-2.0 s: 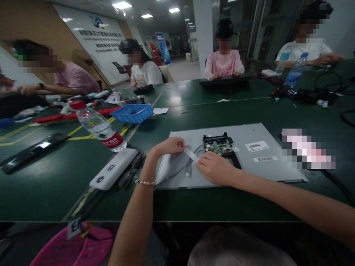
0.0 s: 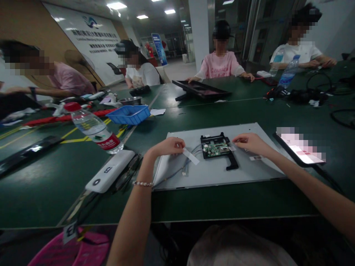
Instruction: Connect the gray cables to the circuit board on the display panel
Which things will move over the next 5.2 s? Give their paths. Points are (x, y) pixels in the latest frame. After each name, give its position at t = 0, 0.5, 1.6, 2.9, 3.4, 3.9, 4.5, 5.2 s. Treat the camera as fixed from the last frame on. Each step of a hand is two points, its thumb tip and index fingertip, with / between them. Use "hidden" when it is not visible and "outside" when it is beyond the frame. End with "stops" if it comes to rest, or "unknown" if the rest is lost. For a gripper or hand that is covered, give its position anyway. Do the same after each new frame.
long white tape strip: (191, 156) (185, 146) hidden (183, 141) stops
small white tape piece: (232, 147) (232, 147) hidden (245, 147) (245, 147) hidden hidden (240, 140)
left hand: (185, 151)/(184, 150) (181, 141)/(183, 141) (206, 145)/(204, 131) (208, 156)/(205, 131) stops
right hand: (236, 144)/(232, 143) (235, 150)/(233, 148) (211, 138)/(207, 135) (233, 136)/(230, 135) (233, 133)/(230, 132) (211, 134)/(208, 134) (213, 138)/(208, 136) (242, 140)/(239, 137)

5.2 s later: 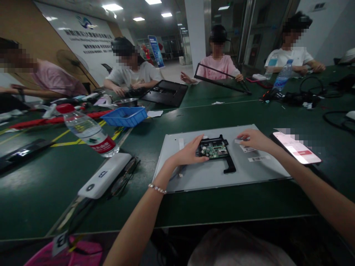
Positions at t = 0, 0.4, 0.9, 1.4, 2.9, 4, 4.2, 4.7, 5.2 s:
small white tape piece: (239, 141) (237, 140) (230, 146) stops
left hand: (207, 160)/(205, 135) (207, 160)/(205, 135) (207, 160)/(206, 135) (207, 160)/(205, 135) (207, 160)/(206, 135) (187, 137)/(186, 127) (183, 140)/(182, 134) (181, 141)/(184, 140) (180, 135)/(181, 136)
right hand: (240, 142)/(237, 139) (239, 141)/(236, 139) (232, 147)/(230, 146) (230, 149)/(228, 149) (231, 151)/(229, 150) (231, 145)/(228, 146) stops

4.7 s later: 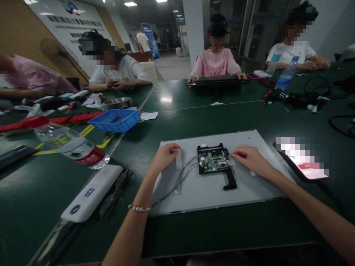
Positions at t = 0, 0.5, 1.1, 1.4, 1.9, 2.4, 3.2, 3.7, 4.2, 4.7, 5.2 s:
long white tape strip: (179, 159) (184, 162) (186, 184) (184, 192) (187, 190) (188, 187) (186, 181) hidden hidden hidden hidden
small white tape piece: (231, 161) (232, 161) (232, 166) (233, 168) (233, 168) (233, 166) (233, 163) (239, 158) stops
left hand: (178, 151)/(181, 150) (177, 147)/(178, 147) (182, 164)/(183, 160) (182, 166)/(186, 159) (185, 175)/(187, 164) (187, 172)/(186, 164) (179, 160)/(182, 159) (192, 150)/(193, 146) (205, 146)/(204, 148) (207, 139)/(206, 140) (202, 142)/(202, 141)
right hand: (235, 156)/(231, 157) (236, 155)/(232, 156) (225, 164)/(214, 153) (199, 185)/(190, 179) (196, 221)/(189, 191) (220, 184)/(210, 172) (236, 167)/(230, 159) (242, 157)/(238, 155) stops

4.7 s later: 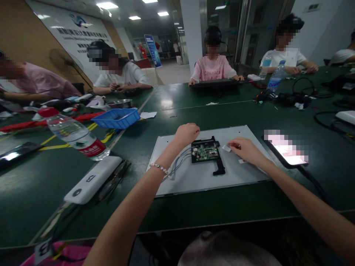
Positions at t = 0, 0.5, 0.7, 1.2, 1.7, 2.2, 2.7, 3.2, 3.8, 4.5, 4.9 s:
left hand: (198, 132)/(198, 133) (194, 135)/(194, 135) (195, 142)/(195, 133) (196, 161)/(197, 135) (195, 163)/(197, 137) stops
right hand: (232, 148)/(227, 146) (232, 148)/(226, 146) (232, 148)/(226, 146) (229, 150)/(224, 144) (232, 149)/(225, 145) (214, 140)/(210, 138) (197, 138)/(196, 138) (196, 138)/(196, 138) (199, 139)/(197, 140) (199, 139)/(196, 141) (199, 143)/(196, 143)

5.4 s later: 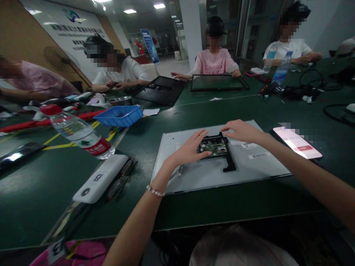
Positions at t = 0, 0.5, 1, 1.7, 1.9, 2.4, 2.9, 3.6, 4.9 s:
long white tape strip: hidden (177, 152) (177, 152) (177, 152) (177, 152) (177, 152) (178, 151) (179, 151) (185, 163)
small white tape piece: hidden (235, 142) (234, 143) (231, 147) (230, 147) (230, 148) (232, 146) (230, 148) hidden
left hand: (211, 155)/(210, 132) (219, 158)/(226, 147) (219, 157)/(226, 147) (225, 159)/(231, 150) (223, 159)/(230, 150) (223, 159)/(231, 149) (197, 144)/(202, 135) (175, 142)/(176, 143) (181, 160)/(174, 164)
right hand: (225, 134)/(221, 132) (237, 143)/(233, 141) (238, 143)/(234, 142) (234, 147)/(230, 147) (234, 147)/(230, 147) (234, 148)/(230, 147) (236, 144)/(231, 144) (234, 146)/(229, 147) (216, 164)/(204, 155)

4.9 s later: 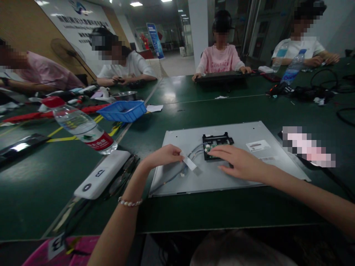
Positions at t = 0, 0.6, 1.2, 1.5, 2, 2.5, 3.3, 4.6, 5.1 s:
left hand: (185, 159)/(177, 163) (184, 161)/(179, 166) (187, 158)/(184, 162) (188, 156)/(187, 158) (185, 155)/(187, 155) (187, 156)/(189, 156) (187, 156)/(188, 157) (213, 184)/(218, 172) (211, 183)/(209, 169)
right hand: (221, 166)/(209, 156) (198, 170)/(194, 170) (198, 168)/(194, 167) (198, 168)/(194, 167) (198, 168)/(194, 167) (197, 184)/(198, 176) (209, 202)/(200, 179) (234, 207)/(223, 191) (235, 208)/(225, 189)

